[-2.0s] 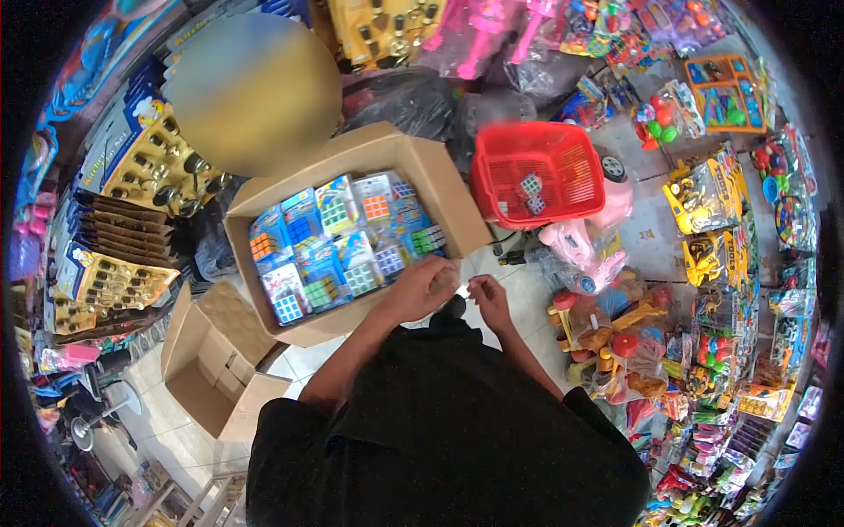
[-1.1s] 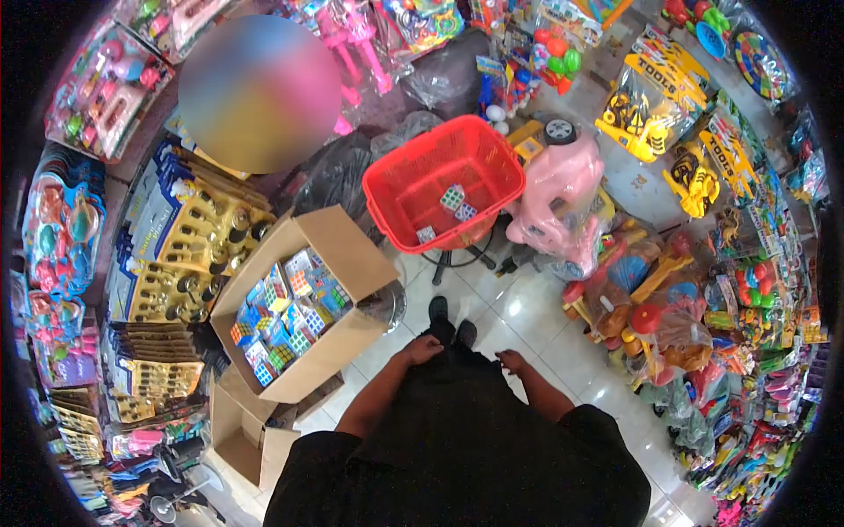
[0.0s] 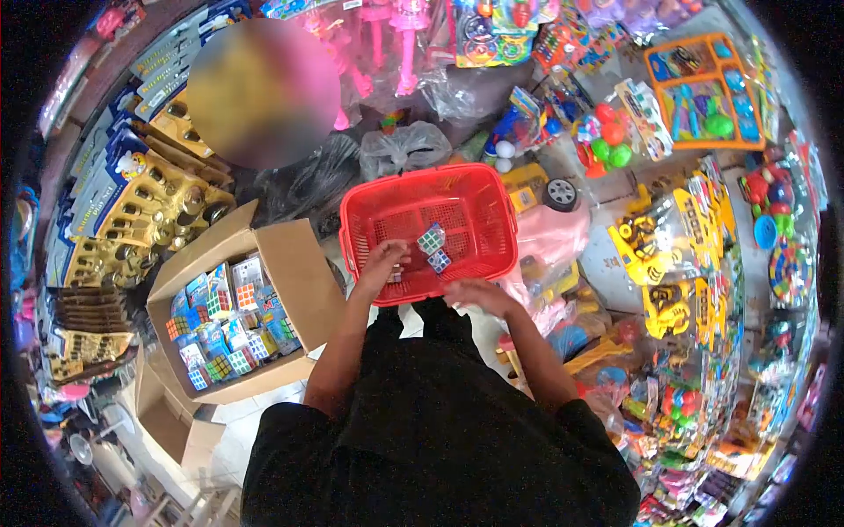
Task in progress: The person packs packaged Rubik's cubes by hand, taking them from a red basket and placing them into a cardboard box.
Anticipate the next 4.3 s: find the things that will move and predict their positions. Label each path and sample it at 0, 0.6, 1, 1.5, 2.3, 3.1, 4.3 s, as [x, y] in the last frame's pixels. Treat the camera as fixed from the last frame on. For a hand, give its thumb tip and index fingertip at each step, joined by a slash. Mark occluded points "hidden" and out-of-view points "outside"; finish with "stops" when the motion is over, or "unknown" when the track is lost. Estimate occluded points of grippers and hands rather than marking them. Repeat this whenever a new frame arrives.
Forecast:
wrapped Rubik's cube with green face: [431, 240] [429, 240] [423, 229] [393, 241] [406, 237] hidden [313, 348]
wrapped Rubik's cube with blue face: [439, 261] [439, 261] [439, 261] [436, 262] [424, 222] [360, 285] [275, 365]
small packaged Rubik's cube: [394, 273] [394, 273] [394, 273] [394, 273] hidden [390, 271] [298, 344]
left hand: [401, 247]/[404, 244] [425, 245]/[421, 243] [414, 232]/[403, 228] [382, 240]/[377, 240] [405, 232]/[402, 224] [354, 294]/[346, 275] [278, 369]/[267, 350]
right hand: [457, 289]/[446, 289] [433, 246]/[435, 243] [433, 222]/[433, 224] [425, 264]/[431, 243] [419, 239]/[422, 212] [388, 257]/[381, 260] [310, 340]/[296, 334]

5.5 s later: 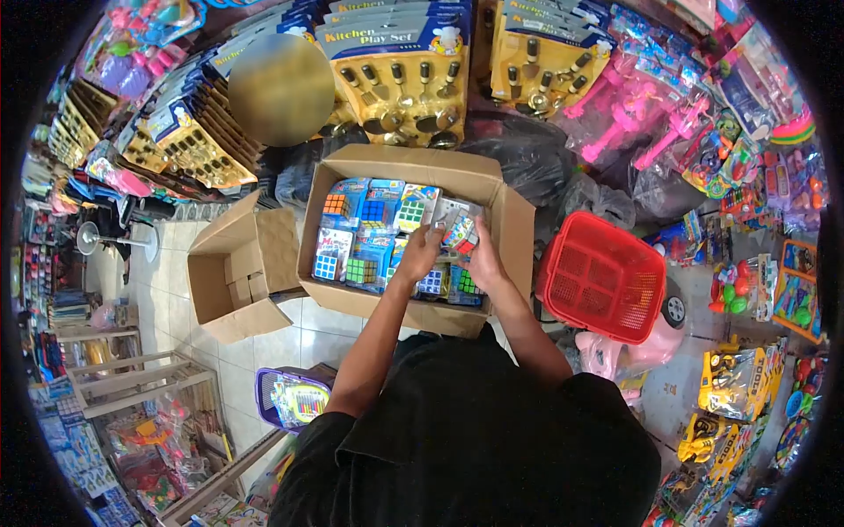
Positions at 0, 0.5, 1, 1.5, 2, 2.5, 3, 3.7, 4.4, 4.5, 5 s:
wrapped Rubik's cube with green face: [462, 240] [455, 245] [441, 250] [428, 255] [428, 255] [428, 255] [428, 255] [428, 255] [428, 255] [428, 255] hidden
wrapped Rubik's cube with blue face: [437, 237] [421, 244] [413, 245] [404, 246] [397, 247] [397, 247] [397, 247] [397, 247] [397, 247] [397, 247] hidden
small packaged Rubik's cube: [460, 228] [448, 233] [408, 243] [356, 240] [362, 237] [362, 237] [362, 237] [362, 237] [362, 237] [362, 237] hidden
cardboard box of Rubik's cubes: [406, 237] [406, 237] [406, 237] [406, 237] [406, 237] [418, 238] [416, 242] [397, 241] [391, 245] [394, 240] [404, 228]
left hand: [437, 229]/[425, 227] [431, 237]/[422, 238] [389, 243]/[386, 243] [336, 233]/[344, 225] [342, 238]/[342, 229] [443, 293]/[452, 280] [484, 317]/[491, 297] [423, 304]/[414, 283] [370, 364]/[358, 348] [374, 348]/[361, 327] [405, 283]/[395, 252]
right hand: [478, 220]/[463, 219] [473, 220]/[462, 219] [414, 225]/[419, 229] [356, 233]/[365, 229] [454, 266]/[460, 261] [512, 313]/[517, 320] [502, 318]/[517, 304] [469, 329]/[485, 304] [481, 327]/[485, 309] [477, 324]/[488, 304] [480, 295]/[504, 281]

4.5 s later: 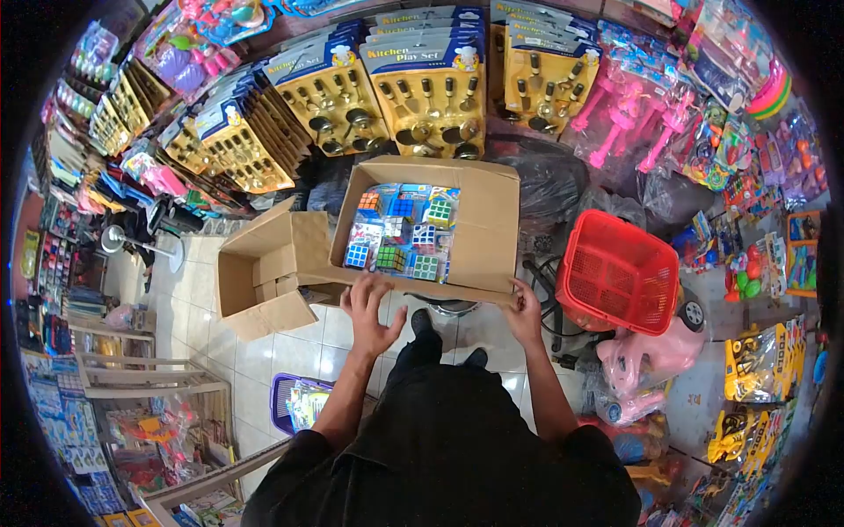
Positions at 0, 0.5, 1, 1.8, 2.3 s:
cardboard box of Rubik's cubes: [422, 235] [431, 229] [436, 229] [429, 228] [444, 229]
left hand: [402, 309]/[392, 285] [432, 262]/[424, 234] [358, 236]/[344, 215] [296, 237]/[288, 239] [353, 224]/[352, 211]
right hand: [500, 300]/[510, 280] [502, 275]/[523, 261] [424, 251]/[441, 228] [435, 249]/[449, 232] [441, 246]/[455, 230]

